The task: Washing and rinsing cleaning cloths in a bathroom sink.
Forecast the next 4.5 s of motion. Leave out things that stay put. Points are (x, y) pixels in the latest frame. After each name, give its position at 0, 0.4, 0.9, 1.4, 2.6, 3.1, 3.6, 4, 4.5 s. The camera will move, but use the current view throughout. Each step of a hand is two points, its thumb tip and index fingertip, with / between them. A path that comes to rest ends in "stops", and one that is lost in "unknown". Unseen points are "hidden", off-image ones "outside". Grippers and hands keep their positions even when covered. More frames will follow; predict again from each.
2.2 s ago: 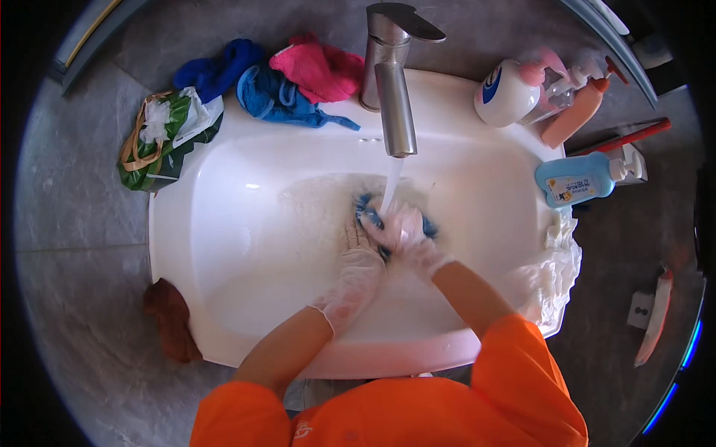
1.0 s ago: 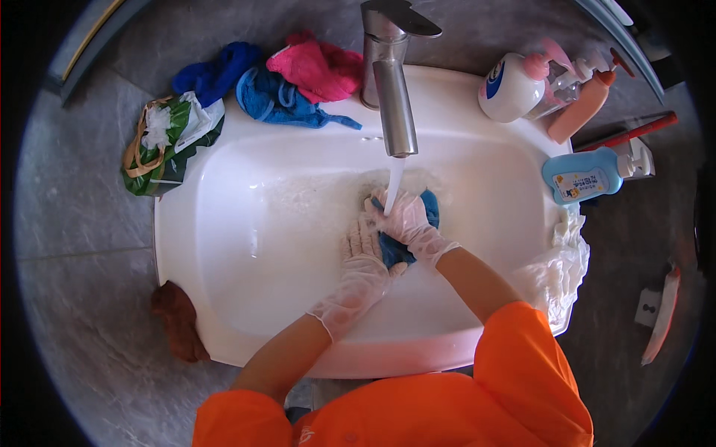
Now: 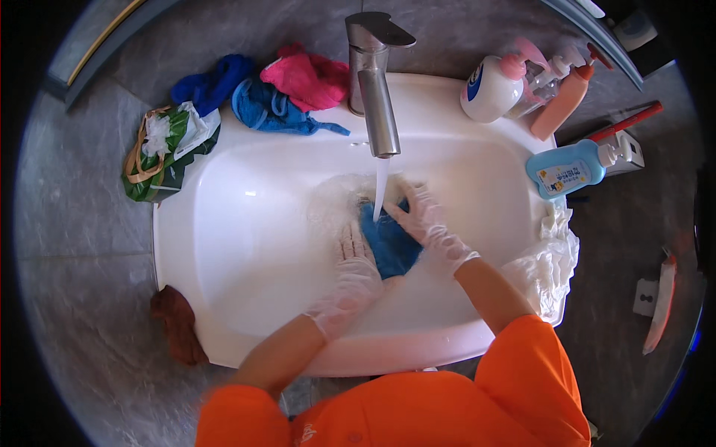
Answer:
teal blue cleaning cloth: (390, 240) (360, 226) (360, 227) (389, 240) (444, 179) (335, 205) (348, 199) (350, 205) (379, 215)
left hand: (393, 277)/(360, 235) (380, 258)/(362, 238) (388, 272)/(366, 238) (383, 199)/(382, 179) (442, 209)/(426, 187) (297, 206)/(285, 215) (312, 198)/(345, 199) (344, 176)/(363, 173) (319, 225)/(302, 192)
right hand: (391, 205)/(400, 189) (360, 230)/(365, 227) (371, 215)/(374, 209) (413, 230)/(409, 219) (461, 165)/(454, 144) (388, 227)/(385, 183) (355, 182)/(346, 182) (348, 188)/(362, 179) (429, 178)/(443, 165)

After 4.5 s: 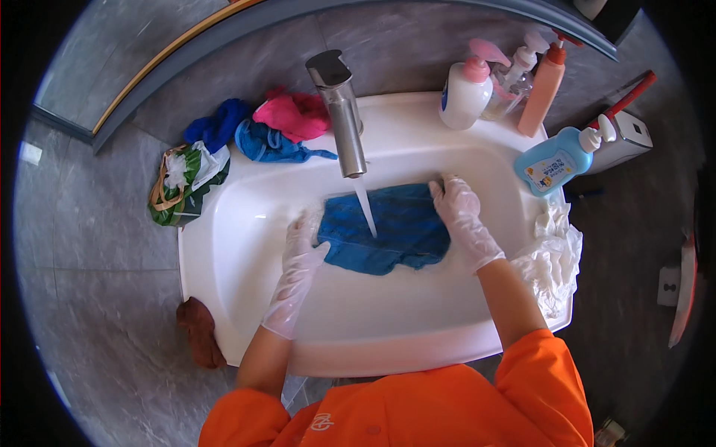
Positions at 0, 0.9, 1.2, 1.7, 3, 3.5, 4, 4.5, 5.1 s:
teal blue cleaning cloth: (383, 228) (358, 217) (331, 222) (349, 218) (371, 248) (350, 220) (351, 229) (356, 227) (383, 207)
left hand: (329, 240)/(313, 211) (342, 219)/(360, 196) (287, 221)/(322, 214) (356, 193)/(369, 200) (355, 265)/(335, 219) (333, 223)/(341, 199) (334, 207)/(347, 210) (381, 241)/(361, 191) (383, 228)/(372, 177)
right hand: (427, 189)/(441, 176) (392, 189)/(370, 203) (327, 193)/(330, 197) (338, 227)/(348, 217) (400, 250)/(401, 211) (366, 184)/(354, 190) (344, 190)/(355, 181) (370, 190)/(368, 183) (389, 179)/(362, 194)

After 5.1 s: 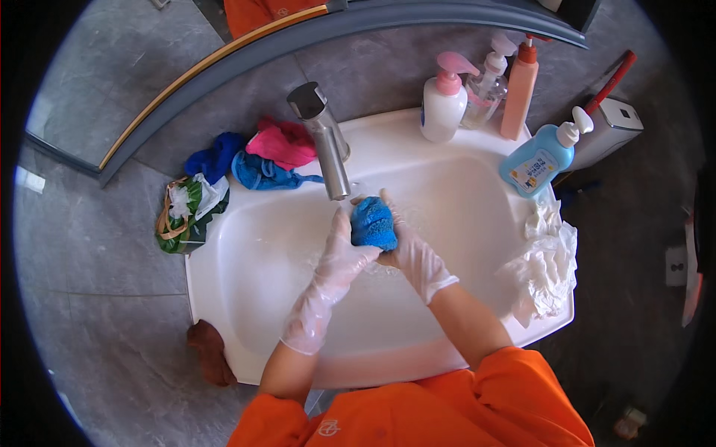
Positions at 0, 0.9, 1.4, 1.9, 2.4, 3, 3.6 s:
teal blue cleaning cloth: (373, 225) (326, 249) (327, 296) hidden hidden hidden (266, 338)
dark blue cloth: (215, 155) (215, 155) (215, 155) (215, 155) (215, 155) (219, 155) (245, 297)
left hand: (373, 245)/(359, 197) (332, 233)/(351, 231) (364, 267)/(356, 285) (347, 287)/(345, 287) (265, 281)/(269, 284) (220, 273)/(212, 251) (242, 282)/(238, 260)
right hand: (377, 197)/(354, 214) (301, 259)/(316, 252) (320, 344)/(318, 333) (314, 331)/(310, 324) (263, 352)/(252, 350) (223, 144)/(241, 126) (203, 272)/(207, 243)

